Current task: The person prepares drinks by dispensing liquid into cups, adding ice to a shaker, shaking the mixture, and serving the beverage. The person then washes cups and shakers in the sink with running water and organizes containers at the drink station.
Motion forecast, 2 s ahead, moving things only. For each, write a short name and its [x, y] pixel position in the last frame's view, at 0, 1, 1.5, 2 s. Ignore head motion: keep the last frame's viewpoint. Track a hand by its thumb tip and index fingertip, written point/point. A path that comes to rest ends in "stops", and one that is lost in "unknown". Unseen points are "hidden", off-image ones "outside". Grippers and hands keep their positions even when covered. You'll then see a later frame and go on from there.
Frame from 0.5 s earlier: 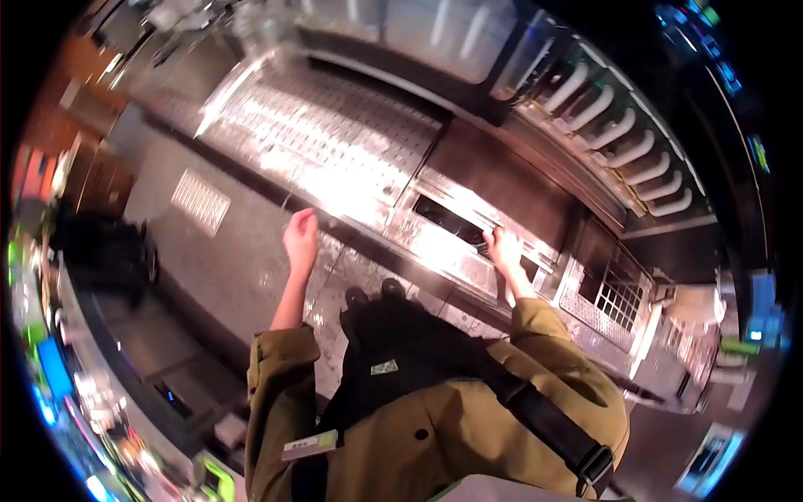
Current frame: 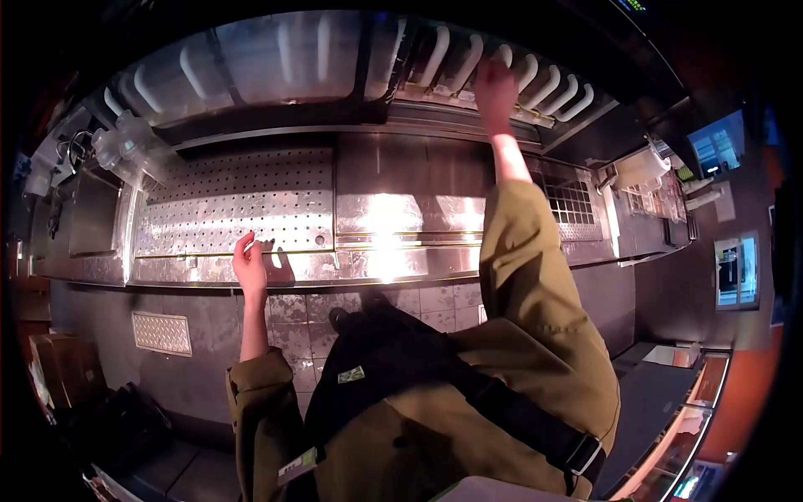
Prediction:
clear container with white lid and red liquid: [497, 60] [468, 175] [237, 204] [194, 215]
clear container with dark green contents: hidden hidden [521, 76] [454, 60]
left hand: [256, 242]/[252, 232] [435, 182]/[517, 148] [224, 227]/[238, 177] [182, 237]/[186, 196]
right hand: [473, 64]/[474, 74] [521, 273]/[501, 281] [512, 81]/[510, 84] [486, 55]/[481, 70]

